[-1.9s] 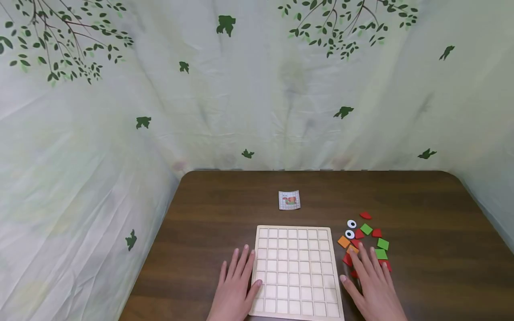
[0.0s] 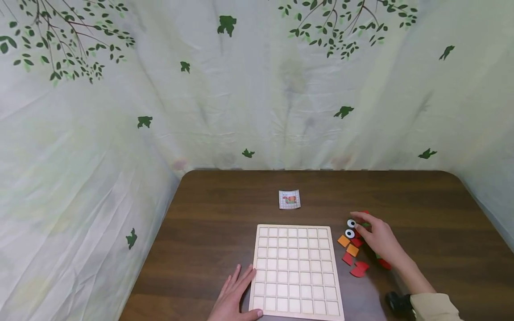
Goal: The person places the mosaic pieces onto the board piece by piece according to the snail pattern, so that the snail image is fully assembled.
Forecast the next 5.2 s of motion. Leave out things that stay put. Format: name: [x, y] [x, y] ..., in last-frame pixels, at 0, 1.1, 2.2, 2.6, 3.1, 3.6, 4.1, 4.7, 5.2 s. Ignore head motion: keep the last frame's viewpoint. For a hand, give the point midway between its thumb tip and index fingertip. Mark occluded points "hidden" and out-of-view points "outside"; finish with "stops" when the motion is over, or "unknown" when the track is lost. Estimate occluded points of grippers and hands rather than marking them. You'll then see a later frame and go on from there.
round white eye piece: [352, 223] [350, 225] [293, 237] [280, 240] [272, 240] stops
right hand: [345, 220] [341, 226] [285, 238] [272, 240] [265, 239] [273, 239] [302, 235] [332, 232] [338, 233]

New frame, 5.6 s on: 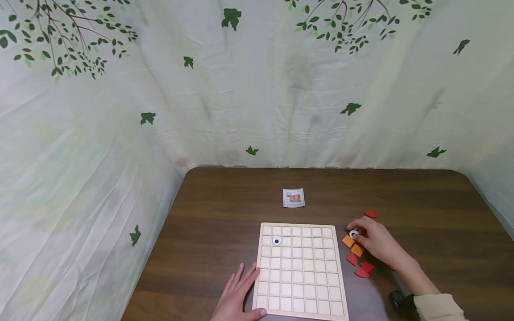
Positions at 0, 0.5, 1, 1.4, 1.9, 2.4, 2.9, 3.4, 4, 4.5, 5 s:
round white eye piece: [354, 234] [338, 232] [309, 240] [293, 243] [286, 240] stops
right hand: [342, 233] [327, 234] [300, 241] [285, 243] [278, 239] [279, 238] [297, 238] [327, 235] [336, 238] stops

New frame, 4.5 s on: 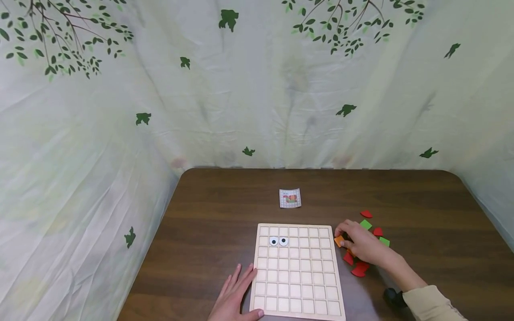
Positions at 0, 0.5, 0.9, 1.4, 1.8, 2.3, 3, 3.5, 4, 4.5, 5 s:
orange square tile: [339, 241] [341, 240] [331, 236] [309, 244] [306, 252] stops
right hand: [331, 241] [331, 241] [322, 236] [301, 244] [297, 250] [295, 254] [313, 251] [343, 240] [350, 233] stops

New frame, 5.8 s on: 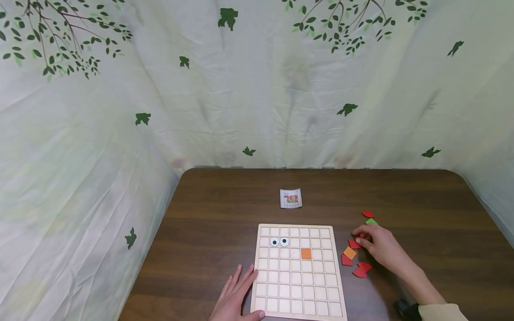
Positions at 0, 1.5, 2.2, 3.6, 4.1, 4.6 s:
red quarter-circle tile: [362, 235] [289, 250] [284, 253] stops
right hand: [346, 238] [280, 248] [275, 252] [329, 241] [341, 244] [342, 245]

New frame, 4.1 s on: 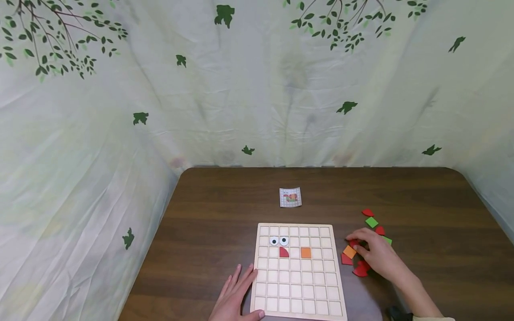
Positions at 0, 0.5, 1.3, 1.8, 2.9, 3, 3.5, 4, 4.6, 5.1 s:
red quarter-circle tile: [353, 243] [352, 242] [342, 238] [323, 236] [280, 242] [278, 245] [273, 251] stops
right hand: [341, 243] [342, 244] [332, 239] [316, 239] [273, 243] [271, 244] [265, 250] [266, 252] [287, 249] [314, 250]

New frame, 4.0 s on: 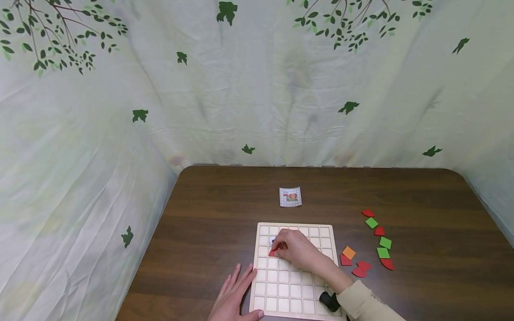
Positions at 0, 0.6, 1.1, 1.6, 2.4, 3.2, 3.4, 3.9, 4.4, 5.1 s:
orange square tile: [349, 253] [349, 253] [348, 253] [348, 254] [350, 247] [312, 258] [307, 262] stops
right hand: [266, 252] [286, 249] [314, 250] [336, 254] [335, 249] [304, 258] [299, 260] [296, 264] [303, 262] [330, 258]

